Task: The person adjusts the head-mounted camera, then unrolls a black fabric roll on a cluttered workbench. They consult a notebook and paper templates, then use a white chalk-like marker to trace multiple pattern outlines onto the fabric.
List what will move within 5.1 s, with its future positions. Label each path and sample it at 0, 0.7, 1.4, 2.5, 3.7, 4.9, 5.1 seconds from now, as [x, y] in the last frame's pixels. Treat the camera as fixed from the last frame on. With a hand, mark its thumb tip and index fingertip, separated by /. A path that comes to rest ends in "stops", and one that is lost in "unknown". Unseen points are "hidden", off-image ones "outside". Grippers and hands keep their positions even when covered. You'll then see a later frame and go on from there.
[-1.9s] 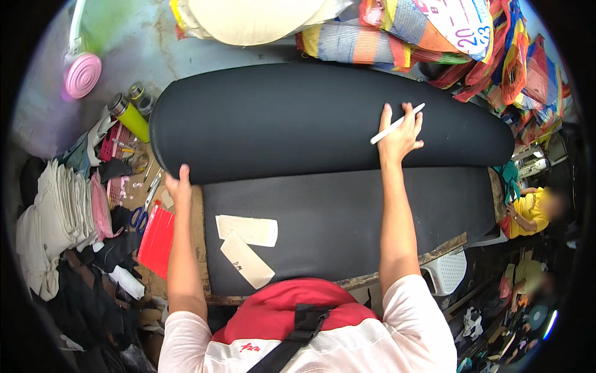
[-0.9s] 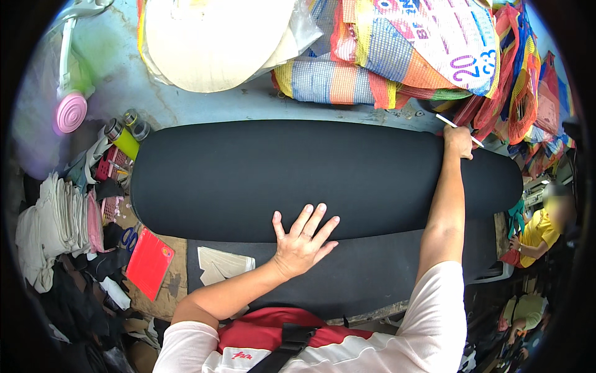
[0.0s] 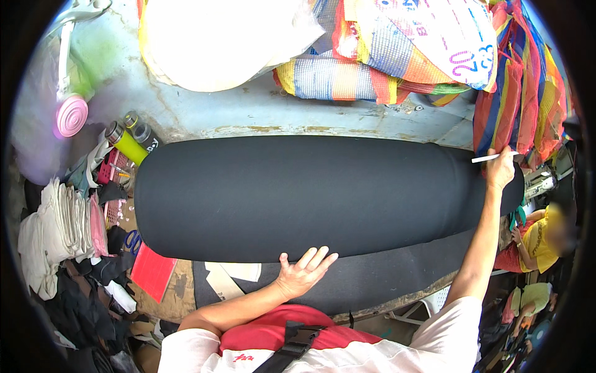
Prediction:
black fabric roll: [321, 198] [333, 146] [316, 153] stops
white marker pen: [494, 157] [497, 175] [372, 219] [226, 315] [303, 302] [200, 272] [233, 289]
cream and brown pattern template: [224, 284] [224, 284] [224, 284] [181, 314] [187, 314] [148, 298] [201, 290]
bunch of brown cardboard templates: [241, 271] [241, 271] [241, 271] [192, 301] [239, 270] [170, 243] [170, 243]
left hand: [325, 267]/[335, 252] [343, 174]/[339, 125] [201, 266]/[192, 259] [177, 264]/[200, 249] [162, 259]/[188, 223] [139, 260]/[146, 252] [202, 263]/[196, 251]
right hand: [493, 149]/[503, 149] [484, 160]/[502, 164] [350, 210]/[384, 199] [207, 317]/[211, 303] [263, 284]/[254, 272] [175, 271]/[190, 249] [217, 291]/[217, 272]

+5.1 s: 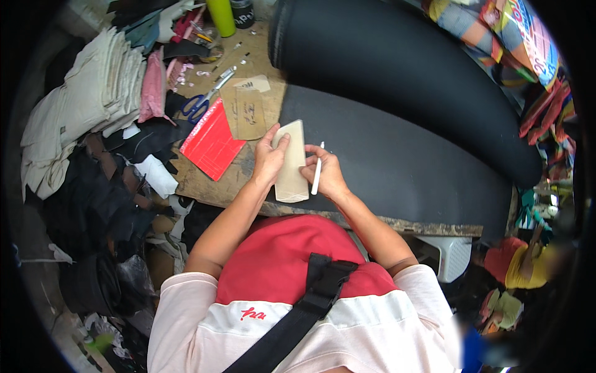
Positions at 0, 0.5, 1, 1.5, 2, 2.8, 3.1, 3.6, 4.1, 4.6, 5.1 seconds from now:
white marker pen: [319, 169] [306, 178] [303, 173] [328, 157] [289, 179] [306, 136] [326, 144] [300, 209] [333, 192] [353, 190] [351, 163]
cream and brown pattern template: [291, 161] [288, 169] [288, 168] [287, 170] [288, 167] [289, 171] [289, 171] [289, 171] [289, 171] [326, 167] [315, 175]
left hand: [288, 136]/[277, 125] [269, 156]/[266, 140] [272, 156]/[272, 142] [289, 212]/[295, 198] [284, 210]/[292, 201] [291, 186]/[292, 157] [289, 180]/[292, 159] [288, 179]/[290, 157] [288, 171]/[287, 148] [314, 194]/[314, 179] [306, 196]/[310, 163]
right hand: [300, 169]/[302, 149] [295, 179]/[305, 156] [290, 173]/[305, 156] [302, 159]/[303, 158] [275, 190]/[275, 187] [292, 137]/[295, 138] [312, 140]/[314, 141] [282, 208]/[283, 204] [312, 183]/[317, 182] [332, 183]/[341, 170] [335, 153]/[333, 147]

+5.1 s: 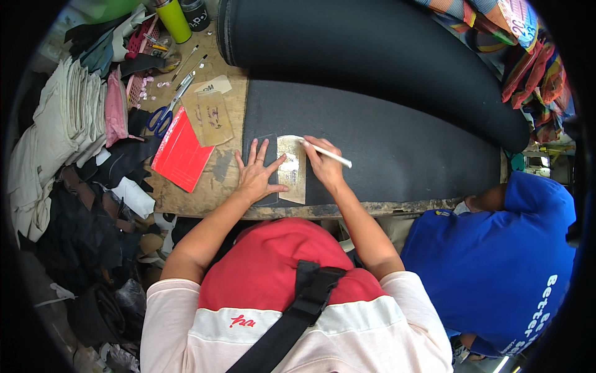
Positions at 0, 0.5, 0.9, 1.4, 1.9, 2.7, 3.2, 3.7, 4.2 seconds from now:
white marker pen: [326, 152] [328, 141] [314, 214] [345, 203] [353, 187] [356, 138] [347, 220] [325, 210] [392, 182]
cream and brown pattern template: [292, 170] [291, 170] [291, 170] [293, 167] [322, 167] [321, 169] [321, 169] [321, 169] [326, 174]
right hand: [307, 144]/[305, 138] [314, 138]/[314, 137] [295, 211]/[293, 208] [326, 186]/[325, 189] [334, 181]/[343, 166] [338, 133]/[335, 133] [337, 207]/[338, 204] [311, 207]/[309, 203] [376, 168]/[370, 163]

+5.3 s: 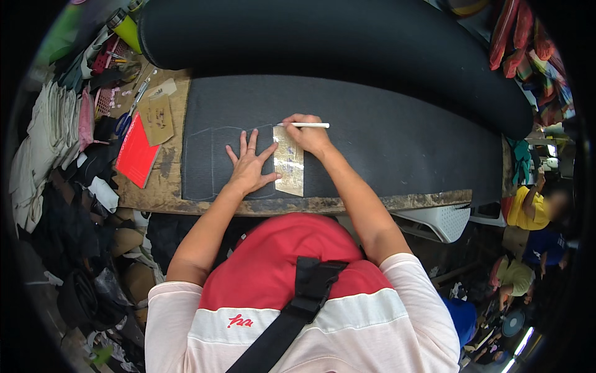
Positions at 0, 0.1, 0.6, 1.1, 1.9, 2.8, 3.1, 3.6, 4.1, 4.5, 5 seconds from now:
white marker pen: [304, 125] [328, 122] [316, 206] [358, 182] [342, 165] [348, 197] [334, 195] [403, 165] [369, 169] [373, 133] [375, 211]
cream and brown pattern template: [289, 161] [289, 161] [289, 161] [289, 158] [317, 158] [317, 160] [317, 160] [359, 146] [343, 162] stops
left hand: [278, 179]/[275, 146] [279, 179]/[275, 145] [278, 178]/[273, 144] [281, 142]/[280, 123] [308, 177]/[306, 142] [308, 179]/[304, 145] [306, 176]/[304, 141] [349, 171]/[355, 168] [333, 184]/[331, 154] stops
right hand: [288, 124]/[288, 123] [308, 121]/[308, 122] [296, 205]/[294, 201] [334, 167]/[329, 172] [336, 151]/[337, 141] [337, 183]/[338, 183] [315, 197]/[313, 194] [391, 153]/[385, 141] [365, 158]/[365, 150] [357, 128]/[355, 128] [359, 204]/[358, 202]

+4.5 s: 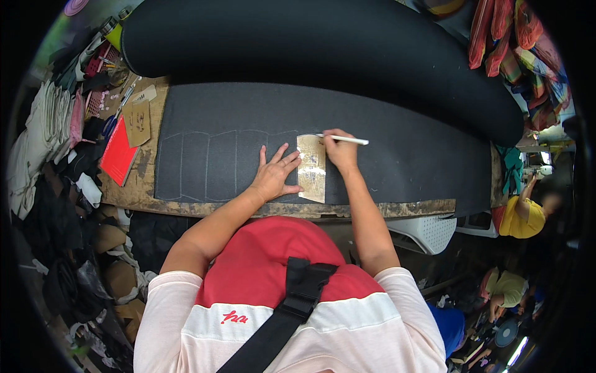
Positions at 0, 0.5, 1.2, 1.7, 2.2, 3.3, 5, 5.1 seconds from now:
white marker pen: [343, 139] [341, 219] [389, 198] [398, 171] [370, 175] [365, 181] [375, 176] [374, 176]
cream and brown pattern template: [311, 169] [311, 169] [316, 149] [352, 146] [344, 165] [335, 169] [357, 169] [357, 169]
left hand: [299, 192]/[298, 160] [300, 189]/[299, 160] [317, 146]/[316, 123] [333, 146]/[339, 144] [316, 198]/[318, 178] [325, 192]/[325, 163] [346, 189]/[345, 155] [346, 189]/[345, 154]
right hand: [325, 134]/[324, 134] [324, 211]/[325, 209] [376, 173]/[368, 174] [390, 151]/[371, 148] [351, 171]/[357, 156] [355, 165]/[353, 166] [365, 172]/[366, 162] [367, 170]/[367, 160]

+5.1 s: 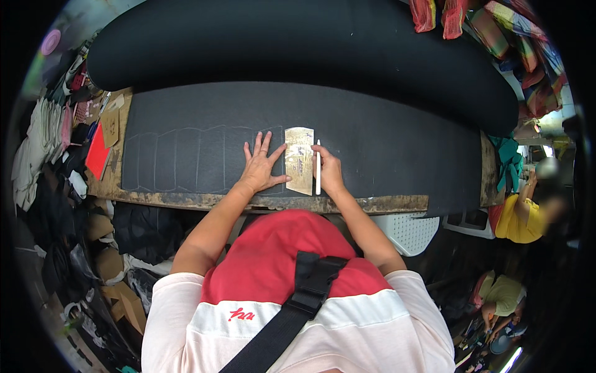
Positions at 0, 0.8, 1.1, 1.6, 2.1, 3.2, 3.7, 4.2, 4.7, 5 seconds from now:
white marker pen: [319, 168] [320, 132] [316, 128] [325, 202] [335, 199] [353, 146] [354, 140] [341, 208] [357, 186] [314, 165]
cream and brown pattern template: [299, 160] [297, 160] [297, 160] [297, 160] [298, 159] [323, 161] [325, 161] [325, 161] [325, 162] [325, 153]
right hand: [310, 162]/[310, 151] [300, 130]/[301, 128] [302, 125]/[303, 124] [312, 191]/[312, 191] [326, 190]/[328, 190] [334, 139]/[333, 135] [341, 134]/[341, 134] [325, 198]/[325, 196] [346, 170]/[347, 167] [293, 155]/[289, 154]

